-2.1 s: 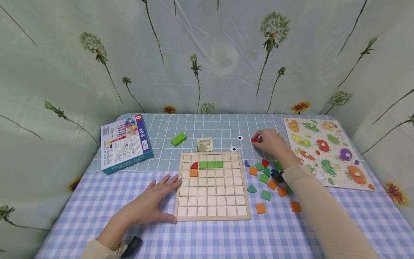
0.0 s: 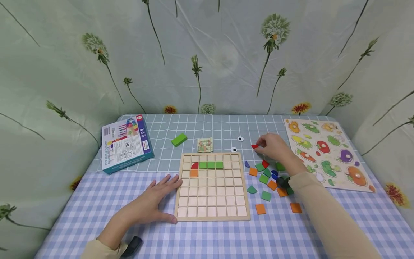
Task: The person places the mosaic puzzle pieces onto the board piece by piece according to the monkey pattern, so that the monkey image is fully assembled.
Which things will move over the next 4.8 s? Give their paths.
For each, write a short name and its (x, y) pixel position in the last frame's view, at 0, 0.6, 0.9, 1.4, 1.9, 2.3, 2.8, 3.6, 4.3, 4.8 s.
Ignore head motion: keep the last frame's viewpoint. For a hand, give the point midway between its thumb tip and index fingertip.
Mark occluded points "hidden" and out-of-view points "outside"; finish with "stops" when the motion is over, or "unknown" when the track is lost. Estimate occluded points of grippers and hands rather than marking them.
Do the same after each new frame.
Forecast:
red quarter-circle tile: (255, 147) (244, 147) (230, 155) (207, 172) (195, 179) stops
right hand: (255, 149) (244, 151) (229, 160) (207, 176) (195, 183) (194, 184) (195, 184) (199, 180) (236, 164) (259, 164)

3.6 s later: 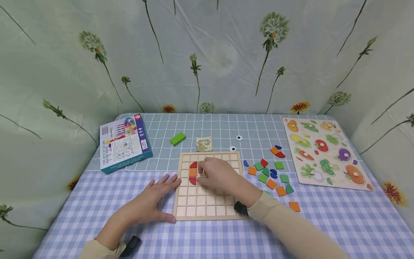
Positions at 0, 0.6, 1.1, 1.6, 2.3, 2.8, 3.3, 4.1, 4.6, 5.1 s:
light green square tile: (263, 178) (263, 178) (263, 178) (263, 178) (263, 178) (263, 178) (263, 177) (259, 177) (231, 173) (207, 179)
right hand: (198, 179) (235, 163) (258, 163) (266, 171) (266, 180) (266, 172) (262, 182) (258, 180) (231, 176) (205, 181)

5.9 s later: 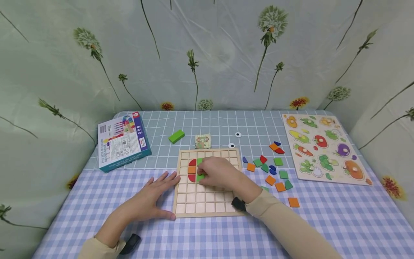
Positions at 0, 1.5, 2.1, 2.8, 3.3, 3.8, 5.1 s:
light green square tile: (278, 162) (278, 161) (278, 161) (277, 160) (269, 160) (247, 164) (218, 177)
right hand: (198, 181) (276, 161) (277, 163) (277, 163) (267, 164) (245, 168) (218, 180)

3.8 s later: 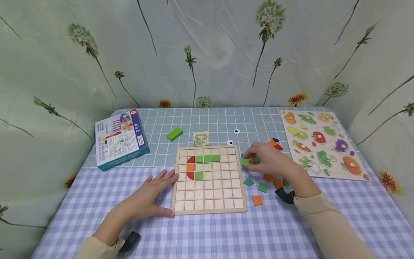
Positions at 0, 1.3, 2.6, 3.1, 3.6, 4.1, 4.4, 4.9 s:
light green square tile: (245, 161) (217, 174) stops
right hand: (244, 165) (216, 177) (241, 158) (262, 151) (261, 160) (273, 165) (278, 163) (278, 152)

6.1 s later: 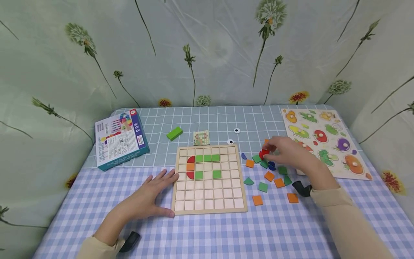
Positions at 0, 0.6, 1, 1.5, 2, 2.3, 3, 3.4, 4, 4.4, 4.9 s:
red quarter-circle tile: (265, 152) (231, 173) (225, 173) stops
orange square tile: (267, 142) (267, 142) (267, 142) (267, 142) (267, 142) (267, 142) (267, 142) (267, 143) (268, 144) (257, 144) (233, 160)
right hand: (262, 157) (229, 176) (224, 177) (222, 177) (222, 177) (223, 177) (249, 149) (267, 145) (268, 146) (257, 148) (233, 162)

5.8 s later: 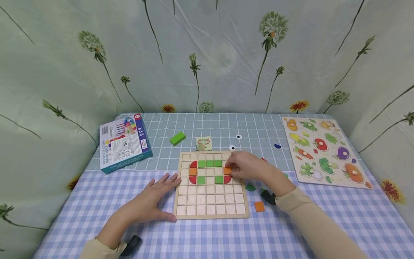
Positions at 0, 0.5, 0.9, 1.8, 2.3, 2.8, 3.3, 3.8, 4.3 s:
red quarter-circle tile: (263, 159) (263, 159) (263, 159) (263, 157) (263, 156) (262, 155) (253, 154) (232, 159) (227, 161)
right hand: (226, 172) (229, 165) (254, 152) (261, 160) (260, 158) (260, 158) (251, 158) (230, 163) (224, 164)

